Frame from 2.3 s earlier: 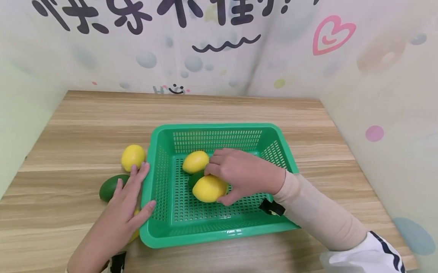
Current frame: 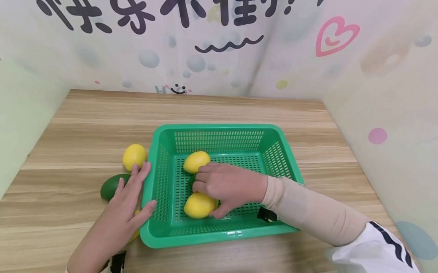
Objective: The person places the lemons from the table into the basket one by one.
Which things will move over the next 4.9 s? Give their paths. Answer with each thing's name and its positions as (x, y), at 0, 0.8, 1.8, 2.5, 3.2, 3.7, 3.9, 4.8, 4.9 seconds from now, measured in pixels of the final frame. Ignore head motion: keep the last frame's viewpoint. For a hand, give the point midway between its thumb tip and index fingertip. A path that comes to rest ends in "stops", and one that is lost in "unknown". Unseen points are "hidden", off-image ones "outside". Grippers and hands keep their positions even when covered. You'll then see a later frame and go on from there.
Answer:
right hand: (204, 203) (201, 207) (201, 207) (199, 208) (200, 207) (206, 193) (208, 188) (228, 177) (232, 177)

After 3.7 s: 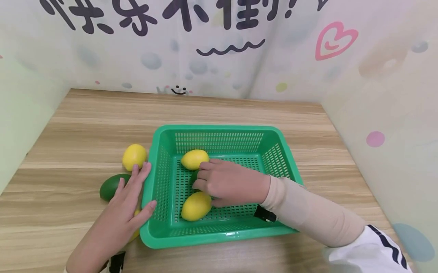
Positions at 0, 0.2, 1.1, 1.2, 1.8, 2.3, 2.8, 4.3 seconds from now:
right hand: (206, 194) (208, 189) (229, 178) (232, 178) (251, 173) (267, 171) (278, 173) (290, 166)

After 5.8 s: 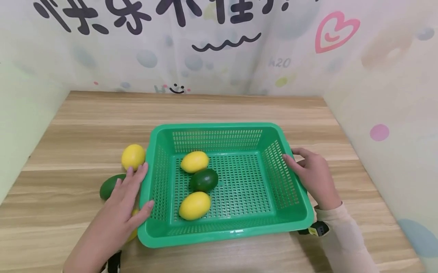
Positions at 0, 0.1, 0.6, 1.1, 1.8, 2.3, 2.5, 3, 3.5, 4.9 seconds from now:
yellow lemon: (133, 227) (133, 227) (133, 227) (127, 226) (121, 226) (108, 211) (105, 208) (113, 198) (121, 187) (157, 168)
left hand: (151, 182) (151, 183) (130, 192) (138, 222) (130, 225) (111, 211) (109, 205) (116, 194) (124, 187) (157, 168)

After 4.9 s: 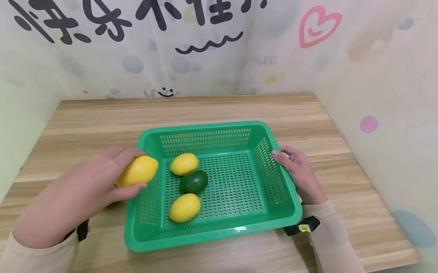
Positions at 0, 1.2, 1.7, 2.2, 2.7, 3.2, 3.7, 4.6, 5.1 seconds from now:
yellow lemon: (137, 172) (165, 157) (174, 152) (186, 154) (198, 154) (200, 153) (204, 149) (209, 148) (210, 149)
left hand: (143, 172) (168, 164) (174, 160) (183, 163) (189, 160) (193, 158) (199, 154) (206, 153) (210, 154)

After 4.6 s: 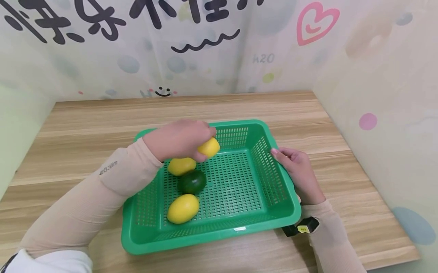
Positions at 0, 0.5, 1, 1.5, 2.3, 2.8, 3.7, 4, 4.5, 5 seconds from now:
yellow lemon: (206, 149) (208, 149) (214, 154) (217, 157) (218, 159) (216, 160) (212, 156) stops
left hand: (204, 154) (208, 154) (215, 158) (219, 160) (220, 161) (216, 162) (217, 157) (209, 146) (194, 134) (180, 133)

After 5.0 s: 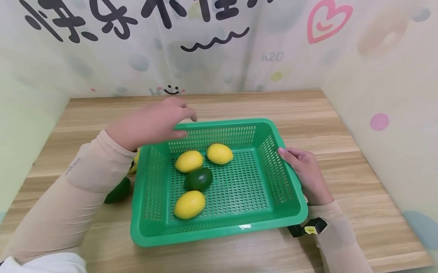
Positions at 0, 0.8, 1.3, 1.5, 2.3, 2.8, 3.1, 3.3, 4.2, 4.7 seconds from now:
left hand: (189, 130) (168, 131) (156, 130) (150, 130) (141, 137) (135, 145) (133, 148) (132, 149) (135, 160) (136, 158)

